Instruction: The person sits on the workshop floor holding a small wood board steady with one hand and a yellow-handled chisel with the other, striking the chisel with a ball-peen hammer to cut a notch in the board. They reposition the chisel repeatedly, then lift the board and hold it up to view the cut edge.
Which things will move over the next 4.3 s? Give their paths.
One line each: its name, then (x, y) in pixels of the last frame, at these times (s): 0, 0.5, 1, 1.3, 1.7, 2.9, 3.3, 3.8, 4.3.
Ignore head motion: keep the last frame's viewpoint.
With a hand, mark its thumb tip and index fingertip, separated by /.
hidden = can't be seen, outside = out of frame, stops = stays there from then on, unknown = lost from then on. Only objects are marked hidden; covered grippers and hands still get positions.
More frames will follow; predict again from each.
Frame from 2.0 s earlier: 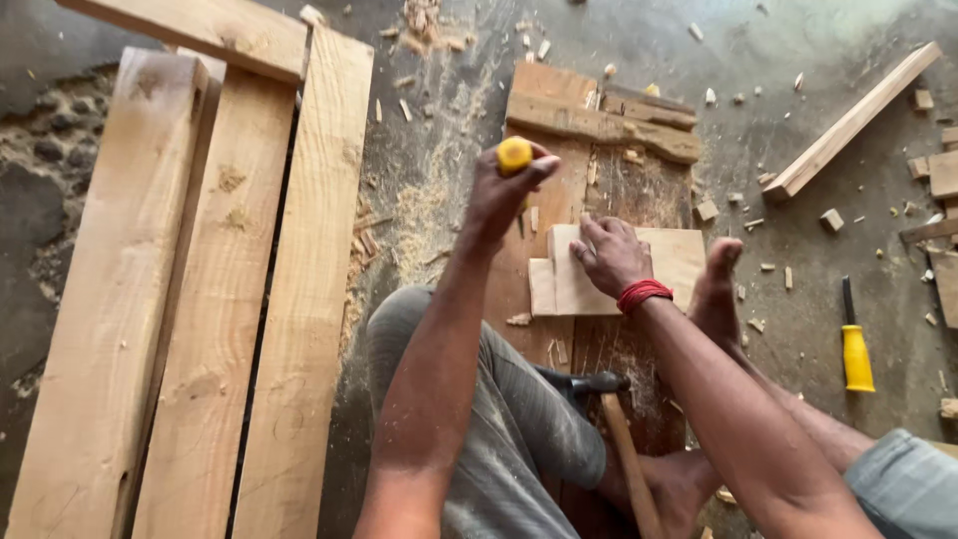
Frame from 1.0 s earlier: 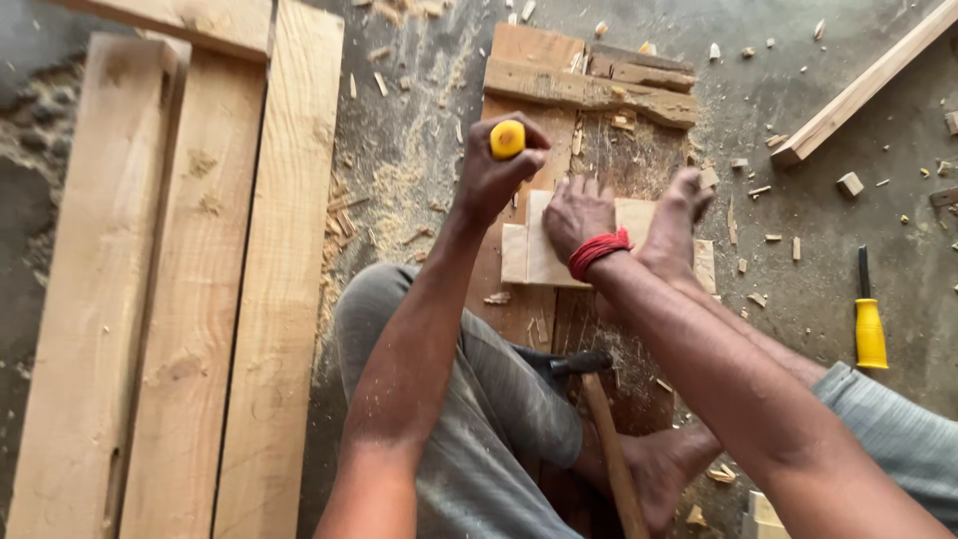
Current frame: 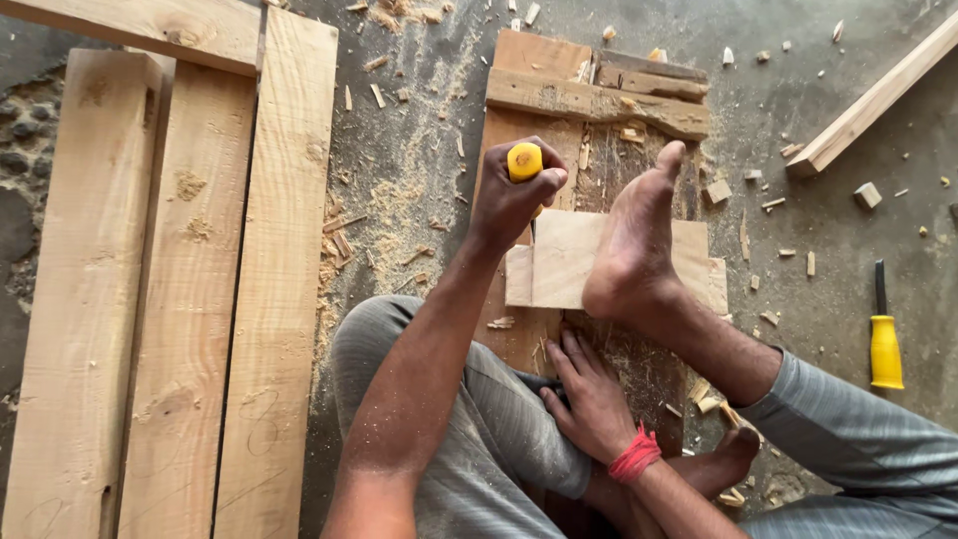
wide-blade yellow-handled chisel: (525, 168) (529, 180) (533, 198) (553, 208) (560, 210) (548, 179) (549, 173) (550, 165) (551, 156)
left hand: (563, 172)/(561, 176) (564, 185)/(563, 188) (567, 213)/(569, 204) (584, 216)/(579, 185) (592, 218)/(589, 182) (590, 186)/(579, 174) (598, 181)/(585, 125) (618, 194)/(612, 148) (583, 169)/(581, 159)
right hand: (546, 391)/(553, 339) (544, 386)/(551, 336) (529, 118)/(541, 97) (392, 185)/(407, 101) (450, 172)/(471, 126) (525, 146)/(525, 110) (447, 172)/(449, 85) (458, 167)/(462, 84) (568, 150)/(566, 85)

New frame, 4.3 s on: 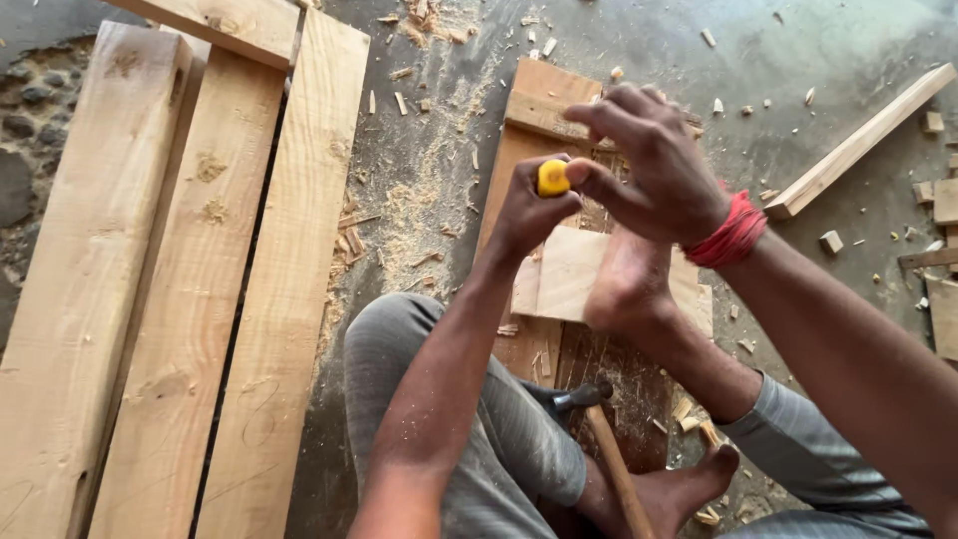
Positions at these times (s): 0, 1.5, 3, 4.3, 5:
wide-blade yellow-handled chisel: (551, 183) hidden (352, 205) (383, 193) (442, 260)
small pale wood board with tenons: (611, 281) (611, 281) (569, 236) (572, 259) (623, 302)
left hand: (580, 198)/(578, 188) (601, 192)/(600, 140) (415, 217)/(396, 200) (452, 209)/(440, 194) (400, 226)/(407, 207)
right hand: (577, 177)/(576, 118) (478, 183)/(495, 109) (499, 258)/(507, 172) (535, 239)/(542, 221) (547, 304)/(559, 277)

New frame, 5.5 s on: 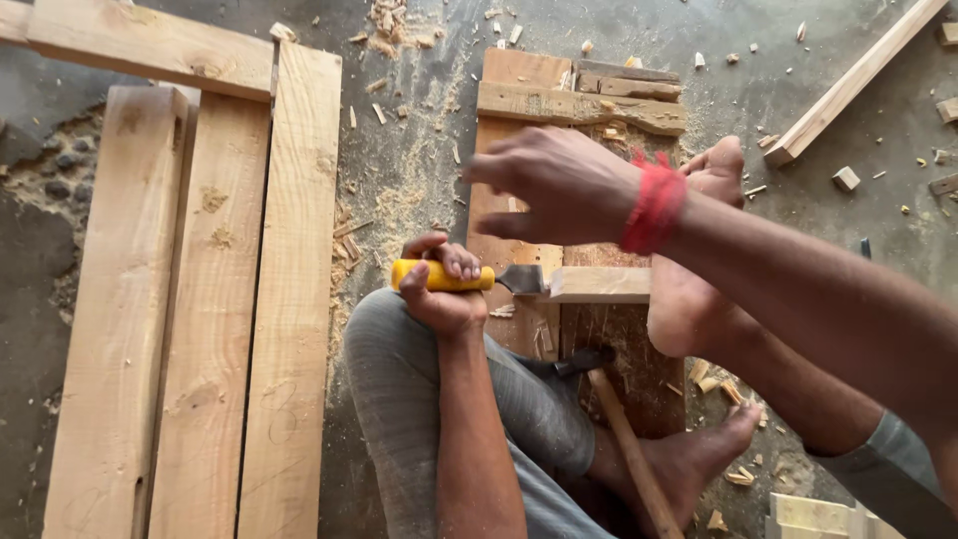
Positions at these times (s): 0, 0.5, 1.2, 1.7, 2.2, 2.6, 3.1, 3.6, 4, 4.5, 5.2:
wide-blade yellow-handled chisel: (472, 277) hidden hidden (461, 239) (569, 198) (568, 213) (567, 233) (510, 223) (470, 216) (427, 209) (359, 239)
small pale wood board with tenons: (636, 284) (636, 284) (636, 284) (636, 284) (636, 284) (636, 284) (636, 284) (636, 284) (636, 284) (622, 257) (578, 191)
left hand: (419, 267)/(436, 245) (456, 267)/(466, 274) (457, 258)/(458, 231) (483, 238)/(486, 225) (603, 215)/(597, 203) (601, 220)/(588, 196) (611, 237)/(600, 232) (605, 248)/(592, 209) (601, 245)/(596, 211) (497, 240)/(487, 213) (445, 232)/(443, 210)
right hand: (473, 231)/(473, 190) (206, 345)/(178, 234) (351, 320)/(361, 285) (376, 329)/(372, 280) (506, 216)/(501, 153) (431, 214)/(450, 96) (507, 111)/(506, 28) (430, 212)/(452, 145) (443, 197)/(454, 112) (579, 239)/(593, 221) (565, 114)/(576, 95)

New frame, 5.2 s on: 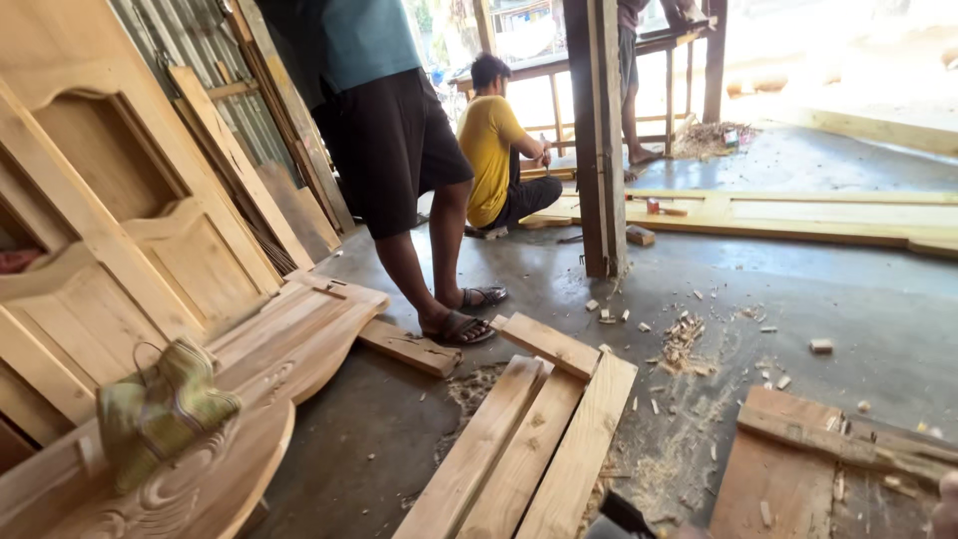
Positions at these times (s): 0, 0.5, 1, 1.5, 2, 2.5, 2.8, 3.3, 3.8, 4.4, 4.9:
wide-blade yellow-handled chisel: (629, 537) (586, 538) outside outside outside outside outside outside outside outside outside
small pale wood board with tenons: outside (864, 537) outside outside outside outside outside outside outside outside outside
left hand: outside outside/(635, 533) outside outside outside outside outside outside outside/(750, 533) outside/(798, 527) outside/(820, 519)
right hand: (890, 508)/(906, 492) outside outside outside outside outside outside outside outside outside outside

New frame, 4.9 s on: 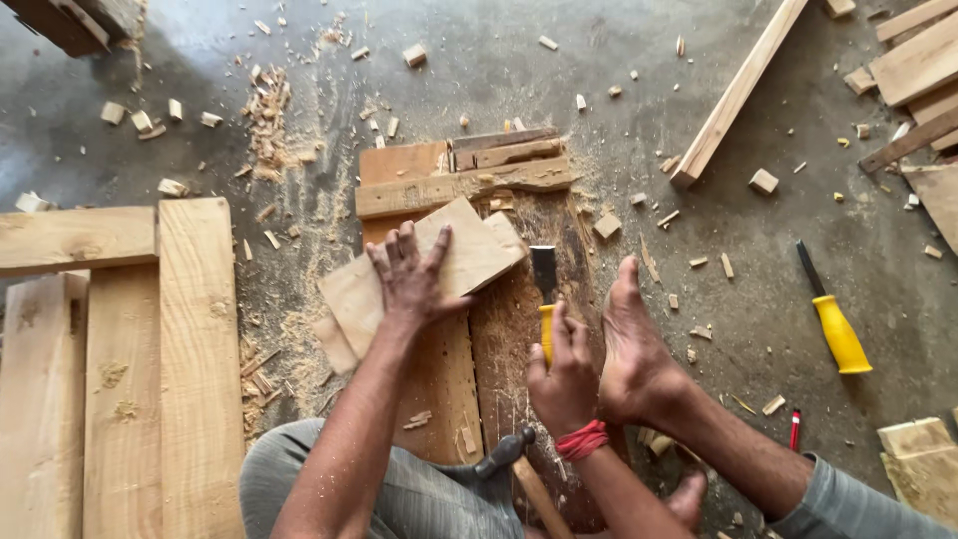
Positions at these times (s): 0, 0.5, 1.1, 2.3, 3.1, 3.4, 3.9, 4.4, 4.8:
wide-blade yellow-handled chisel: (549, 319) (549, 319) (549, 294) (549, 334) (546, 336) (546, 335) (544, 250) (544, 319) (546, 310)
right hand: (537, 345)/(561, 300) (544, 346)/(553, 303) (549, 309)/(549, 274) (552, 366)/(550, 323) (543, 368)/(550, 324) (545, 364)/(550, 321) (546, 283)/(555, 253) (629, 390)/(616, 269) (631, 393)/(619, 267)

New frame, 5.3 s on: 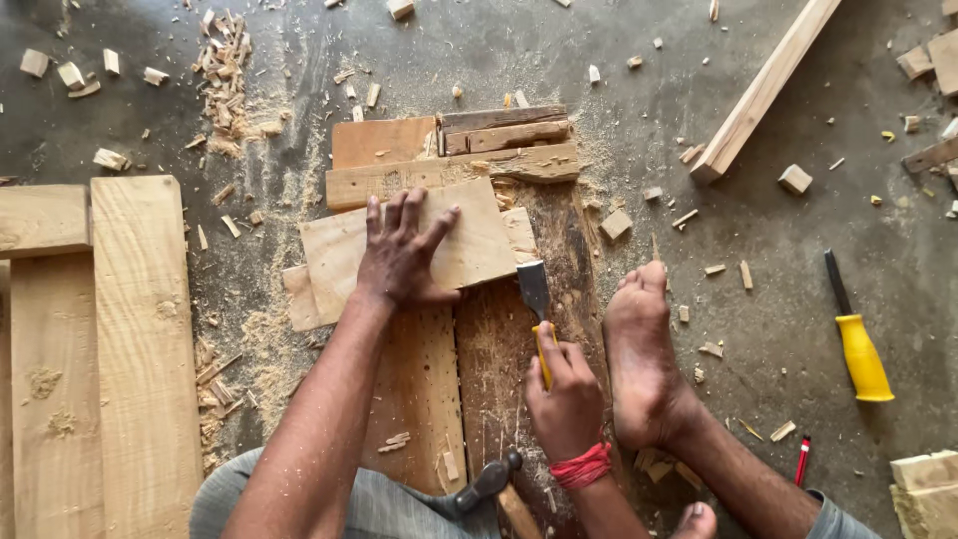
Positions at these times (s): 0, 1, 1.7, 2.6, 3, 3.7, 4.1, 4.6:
wide-blade yellow-handled chisel: (543, 331) (536, 274) (542, 282) (558, 301) (546, 291) (541, 284) (533, 275) (536, 304)
small pale wood board with tenons: (409, 252) (410, 245) (413, 243) (412, 241) (413, 238) (415, 238) stops
left hand: (457, 304)/(449, 214) (465, 295)/(454, 202) (463, 297)/(460, 203) (464, 301)/(462, 204) (463, 300)/(461, 204) (466, 300)/(467, 201) stops
right hand: (535, 357)/(542, 316) (542, 323)/(548, 286) (545, 318)/(550, 285) (558, 319)/(560, 291) (548, 320)/(554, 289) (539, 302)/(548, 270) (639, 419)/(629, 287) (617, 391)/(605, 268)

